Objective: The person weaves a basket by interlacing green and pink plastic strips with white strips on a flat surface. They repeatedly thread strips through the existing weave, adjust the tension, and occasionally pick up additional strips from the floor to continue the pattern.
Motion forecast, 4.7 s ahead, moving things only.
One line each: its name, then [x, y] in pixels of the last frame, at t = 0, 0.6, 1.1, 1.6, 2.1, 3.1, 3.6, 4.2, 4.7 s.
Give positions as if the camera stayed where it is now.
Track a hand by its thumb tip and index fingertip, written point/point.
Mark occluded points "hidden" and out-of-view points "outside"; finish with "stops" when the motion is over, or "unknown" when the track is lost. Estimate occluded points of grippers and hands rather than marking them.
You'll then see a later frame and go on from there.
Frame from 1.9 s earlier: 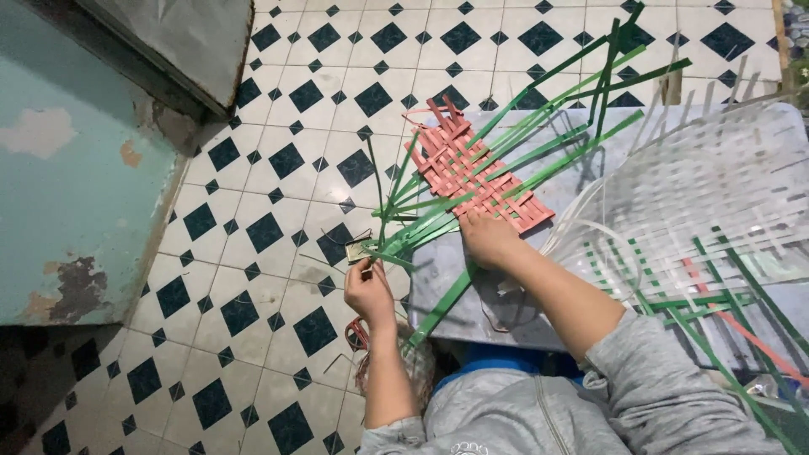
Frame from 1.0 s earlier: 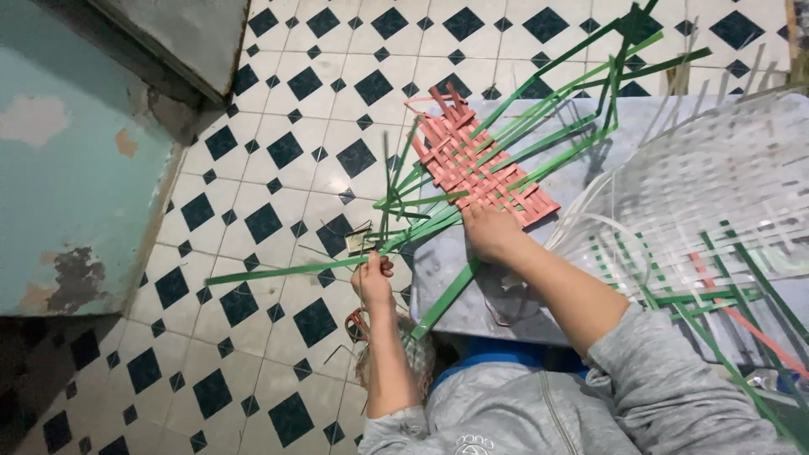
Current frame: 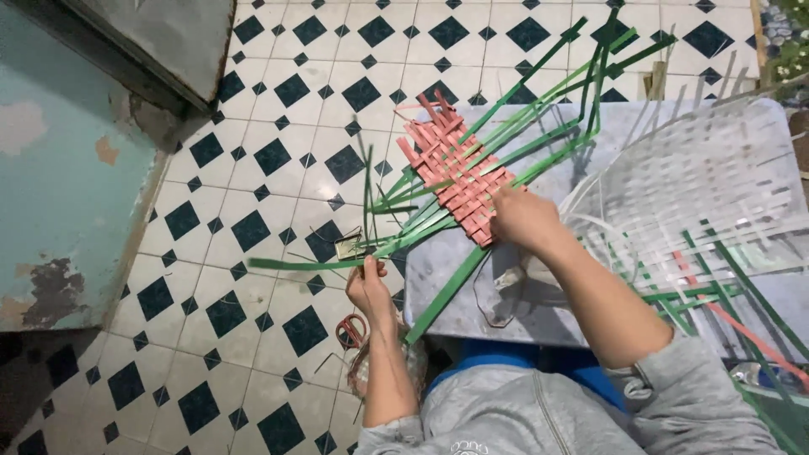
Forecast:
long green plastic strip: [360, 260] [336, 277] [332, 298] [314, 340] [394, 339] [512, 267] [563, 221] [704, 219] [780, 316]
left hand: [370, 258]/[380, 266] [357, 268]/[363, 266] [313, 301]/[308, 304] [325, 327]/[320, 333] [453, 322]/[462, 326] [561, 313]/[588, 347] [603, 278]/[618, 310] [727, 303]/[733, 312] [710, 319]/[718, 296]
right hand: [496, 227]/[494, 209] [490, 238]/[486, 230] [491, 242]/[487, 228] [476, 263]/[472, 247] [552, 407]/[539, 371] [602, 372]/[597, 391] [616, 379]/[614, 401] [689, 374]/[687, 406] [706, 347]/[702, 341]

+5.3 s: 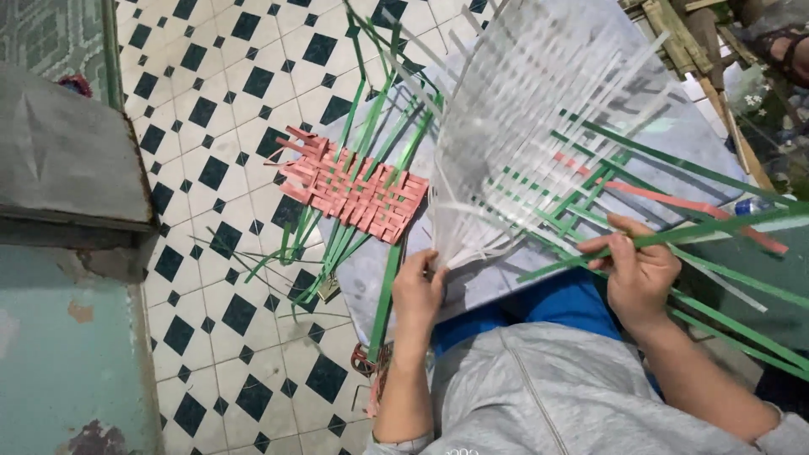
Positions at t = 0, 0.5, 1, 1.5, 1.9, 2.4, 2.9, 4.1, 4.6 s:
long green plastic strip: [702, 230] [644, 198] [633, 244] [612, 241] [608, 226] [647, 252] [648, 225] [612, 253] [599, 264]
left hand: [444, 270]/[432, 254] [437, 271]/[429, 249] [434, 274]/[431, 251] [431, 283]/[426, 254] [427, 282]/[424, 253] [425, 279]/[422, 252] [430, 282]/[425, 253] [426, 279]/[426, 258] [433, 278]/[432, 254]
right hand: [614, 231]/[605, 217] [557, 242]/[550, 241] [535, 250]/[523, 249] [516, 239]/[503, 239] [513, 236]/[499, 239] [555, 254]/[540, 258] [563, 241]/[551, 237] [488, 261]/[488, 256] [471, 259]/[469, 258]

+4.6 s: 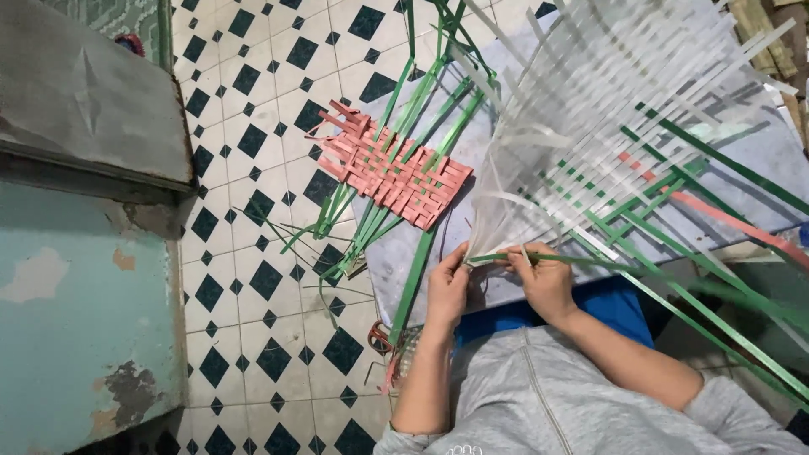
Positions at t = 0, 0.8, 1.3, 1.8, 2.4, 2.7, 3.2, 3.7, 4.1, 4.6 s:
long green plastic strip: [651, 273] [651, 269] [656, 267] [664, 238] [677, 246] [677, 256] [666, 266] [655, 275] [644, 238] [663, 234]
white woven basket panel: [600, 104] [601, 102] [602, 105] [599, 102] [609, 104] [608, 104] [612, 109] [616, 109] [620, 106] [630, 114]
right hand: [509, 252]/[506, 251] [510, 254]/[508, 253] [507, 251]/[506, 251] [507, 254]/[505, 253] [497, 266]/[495, 268] [521, 256]/[522, 255] [517, 248]/[516, 247] [505, 252]/[505, 250] [504, 251]/[502, 250] [496, 254]/[495, 250]

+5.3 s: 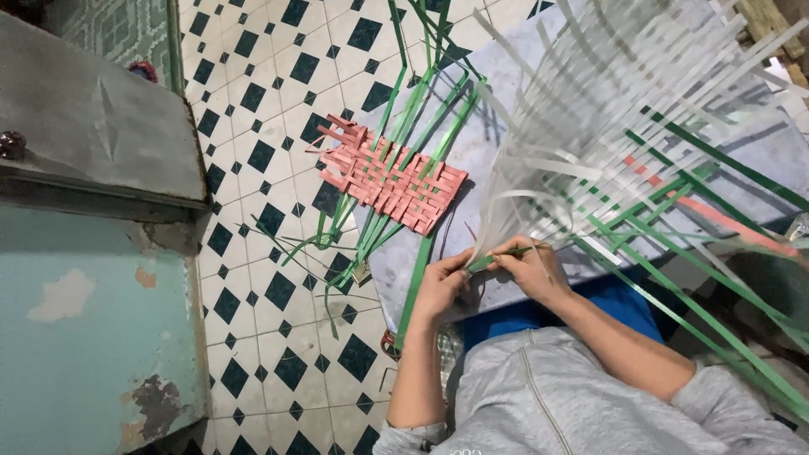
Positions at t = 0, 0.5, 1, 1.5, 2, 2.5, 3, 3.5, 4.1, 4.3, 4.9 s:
long green plastic strip: [619, 227] [635, 231] [646, 222] [650, 198] [629, 236] [664, 243] [672, 219] [591, 136] [594, 128] [589, 123] [600, 121]
white woven basket panel: [613, 107] [616, 107] [619, 110] [614, 108] [612, 109] [608, 107] [591, 93] [590, 96] [588, 107] [585, 102] [592, 98]
left hand: [467, 273]/[472, 251] [468, 274]/[474, 251] [474, 271]/[474, 248] [466, 262]/[466, 247] [472, 265]/[468, 241] [472, 268]/[461, 253] [477, 269]/[463, 256] [493, 278]/[477, 265] [487, 282]/[476, 264] [486, 282]/[477, 265] [484, 275]/[476, 258]
right hand: [495, 255]/[494, 253] [494, 256]/[495, 251] [496, 255]/[497, 251] [500, 246]/[501, 243] [506, 244]/[508, 241] [507, 248]/[510, 248] [539, 276]/[531, 271] [519, 256]/[526, 262] [510, 252]/[512, 272] [505, 252]/[508, 271] [500, 253]/[500, 270]

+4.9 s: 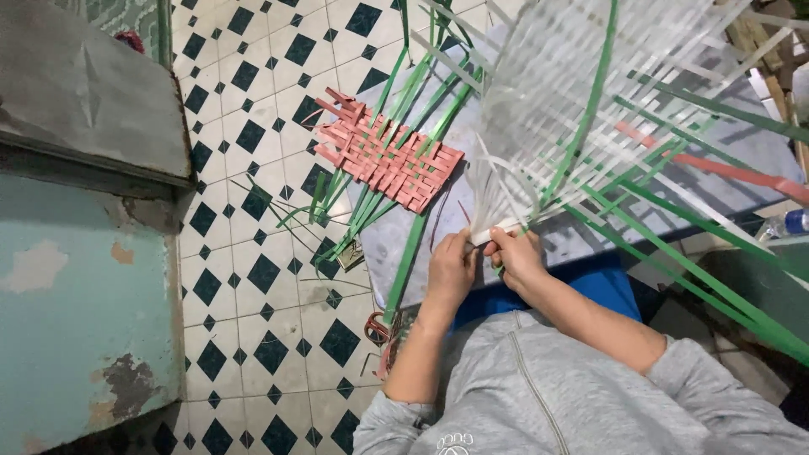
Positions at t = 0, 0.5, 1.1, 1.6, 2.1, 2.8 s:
long green plastic strip: [594, 101] [590, 102] [592, 125] [670, 211] [684, 288] [660, 281]
left hand: [474, 250]/[468, 232] [472, 249]/[468, 227] [458, 240]/[460, 219] stops
right hand: [491, 228]/[490, 245] [491, 227]/[487, 247] [511, 241]/[495, 262] [511, 256]/[507, 250] [538, 250]/[541, 249] [529, 222]/[519, 223]

